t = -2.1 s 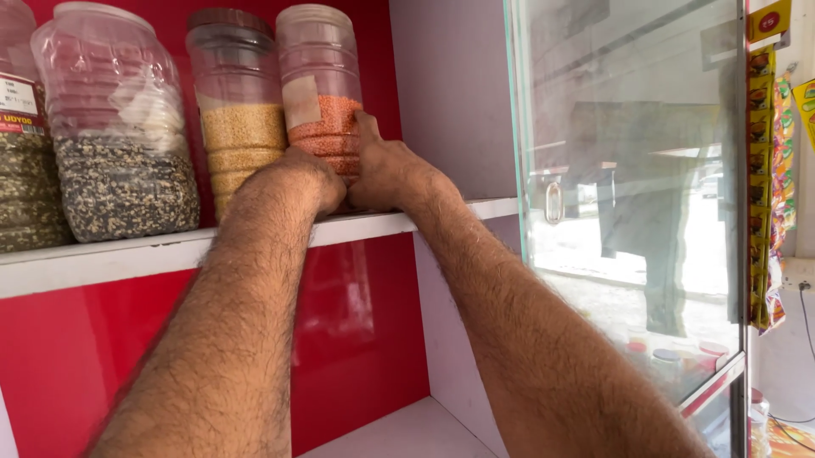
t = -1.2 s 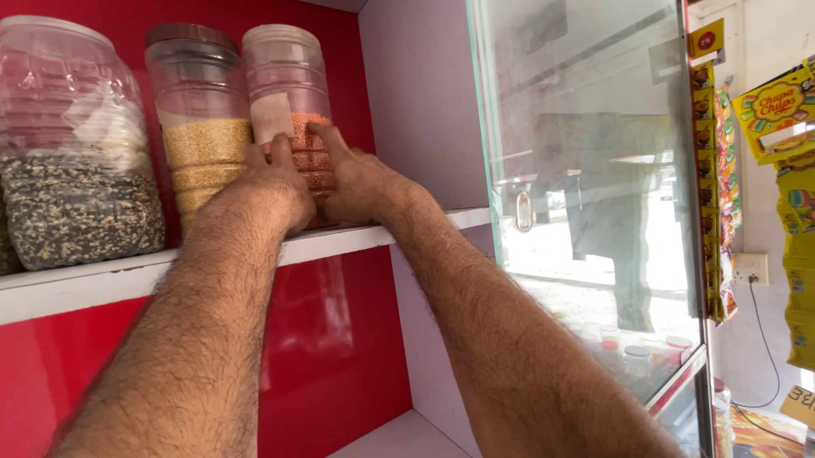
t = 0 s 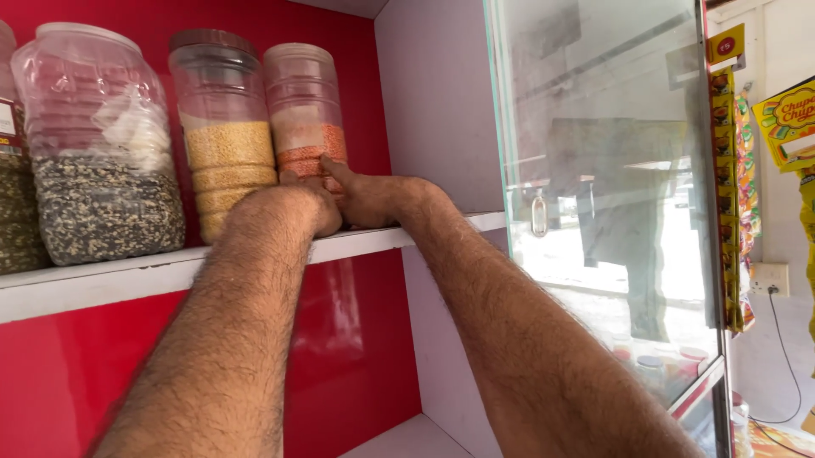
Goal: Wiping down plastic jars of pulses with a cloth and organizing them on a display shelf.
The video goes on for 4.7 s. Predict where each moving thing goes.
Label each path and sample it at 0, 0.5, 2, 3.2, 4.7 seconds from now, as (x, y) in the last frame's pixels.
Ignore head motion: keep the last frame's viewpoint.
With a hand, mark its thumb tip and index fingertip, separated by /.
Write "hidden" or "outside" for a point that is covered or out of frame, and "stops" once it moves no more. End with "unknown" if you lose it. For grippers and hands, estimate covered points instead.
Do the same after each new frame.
clear jar of red lentils: (307, 131) (302, 136) (302, 148) stops
brown-lidded jar of yellow lentils: (224, 134) (224, 134) (214, 147) (190, 157) (110, 161)
left hand: (327, 226)/(314, 179) (325, 228)/(313, 186) (338, 243)/(274, 185) (235, 250)/(199, 194) (134, 250)/(90, 168)
right hand: (328, 209)/(333, 159) (324, 220)/(323, 163) (296, 192)/(295, 181) (239, 253)/(228, 234) (126, 276)/(127, 200)

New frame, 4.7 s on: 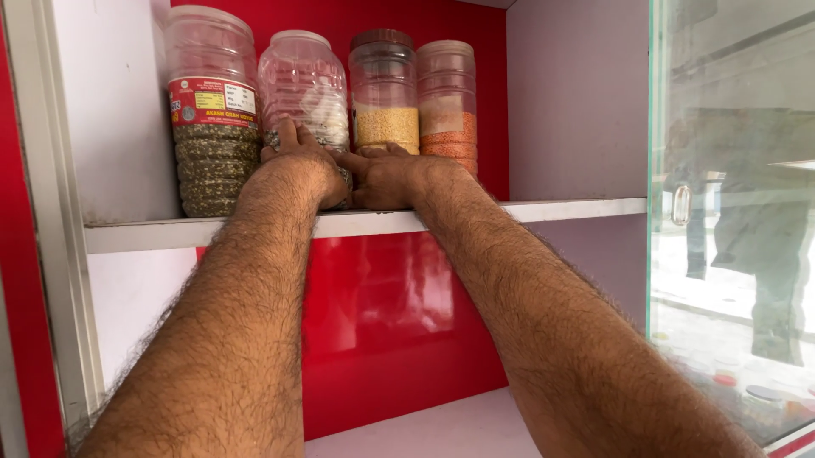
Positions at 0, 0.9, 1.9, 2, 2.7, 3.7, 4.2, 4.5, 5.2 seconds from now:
wide jar of black-and-white split lentils: (304, 114) (297, 122) (292, 129) (302, 125) (302, 125) (302, 125) (302, 125) (302, 125) hidden
red-labelled jar of green lentils: (214, 112) (210, 114) (193, 125) (175, 120) (175, 120) (175, 120) (175, 120) (175, 120) hidden
left hand: (330, 194)/(302, 128) (318, 191)/(248, 149) (299, 183)/(251, 145) (289, 176)/(251, 146) (294, 163)/(253, 155) (304, 241)/(257, 192) (352, 453)/(266, 327) outside outside
right hand: (336, 210)/(332, 154) (331, 190)/(334, 165) (298, 205)/(305, 153) (307, 183)/(326, 157) (324, 119)/(344, 135) (328, 279)/(382, 177) outside/(454, 315) outside outside

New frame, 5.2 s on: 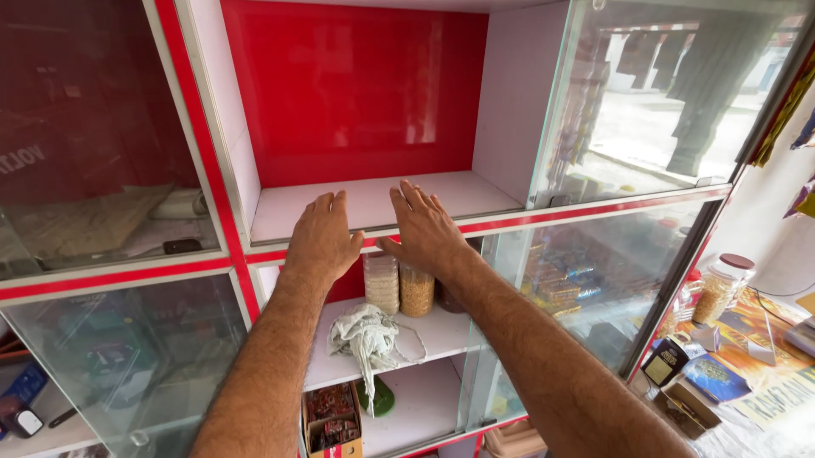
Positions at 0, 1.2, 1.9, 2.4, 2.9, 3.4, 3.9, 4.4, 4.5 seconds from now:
white cleaning cloth: (367, 338) (367, 338) (367, 338) (360, 313) (364, 308) (369, 313) (363, 298) (388, 307) (384, 306)
left hand: (360, 236)/(336, 195) (370, 288)/(355, 249) (373, 312)/(360, 281) (358, 318)/(356, 290) (367, 322)/(359, 295) (367, 307)/(361, 300) (346, 260)/(346, 270) (375, 280)/(376, 274) (367, 279)/(367, 272)
right hand: (383, 243)/(398, 191) (380, 298)/(387, 246) (376, 320)/(376, 282) (364, 324)/(366, 297) (369, 325)/(364, 297) (362, 320)/(366, 282) (362, 277)/(360, 281) (383, 273)/(372, 289) (375, 280)/(368, 293)

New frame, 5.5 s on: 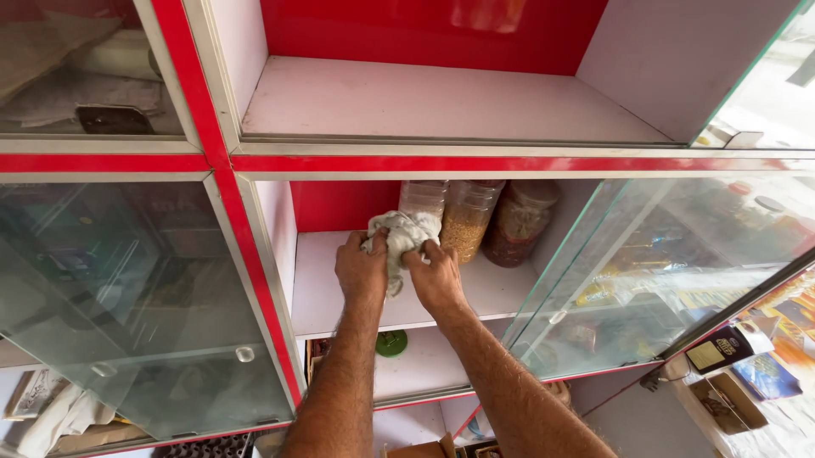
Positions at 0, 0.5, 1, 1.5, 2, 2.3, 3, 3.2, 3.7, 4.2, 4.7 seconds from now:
white cleaning cloth: (402, 239) (432, 240) (438, 222) (433, 214) (436, 223) (429, 248) (417, 278) (418, 277) (431, 290) (436, 301) (444, 319)
red-lidded jar of pale grains: (423, 200) (423, 200) (422, 187) (423, 185) (421, 190) (415, 202) (416, 225) (417, 226) (419, 237) (411, 249) (415, 266)
left hand: (378, 232)/(373, 241) (405, 224)/(406, 240) (425, 190)/(396, 170) (426, 189)/(406, 163) (423, 194)/(401, 183) (415, 202)/(386, 201) (416, 235)/(381, 221) (422, 238)/(387, 210) (438, 254)/(385, 223) (439, 261)/(384, 239) (441, 262)/(388, 254)
right hand: (406, 256)/(416, 255) (431, 231)/(442, 235) (437, 205)/(462, 189) (426, 199)/(450, 182) (426, 196)/(444, 190) (429, 215)/(445, 210) (429, 232)/(448, 230) (433, 234)/(445, 233) (447, 247)/(442, 248) (450, 256)/(449, 258) (455, 275)/(467, 271)

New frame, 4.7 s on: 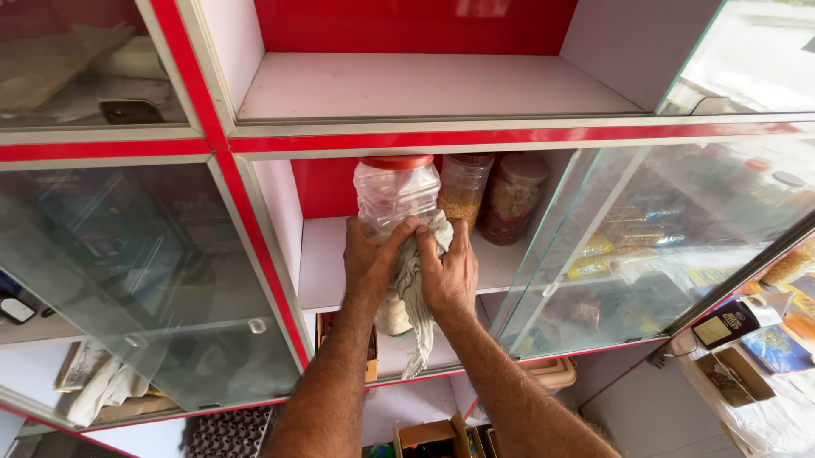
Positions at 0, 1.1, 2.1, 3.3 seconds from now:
white cleaning cloth: (418, 270) (515, 315) (489, 195) (456, 298)
red-lidded jar of pale grains: (396, 229) (450, 310) (421, 217) (386, 255)
left hand: (414, 221)/(372, 220) (459, 259)/(418, 250) (418, 164)/(399, 171) (387, 219)/(359, 230)
right hand: (425, 230)/(440, 230) (550, 244)/(570, 234) (467, 153)/(522, 86) (418, 316)/(536, 230)

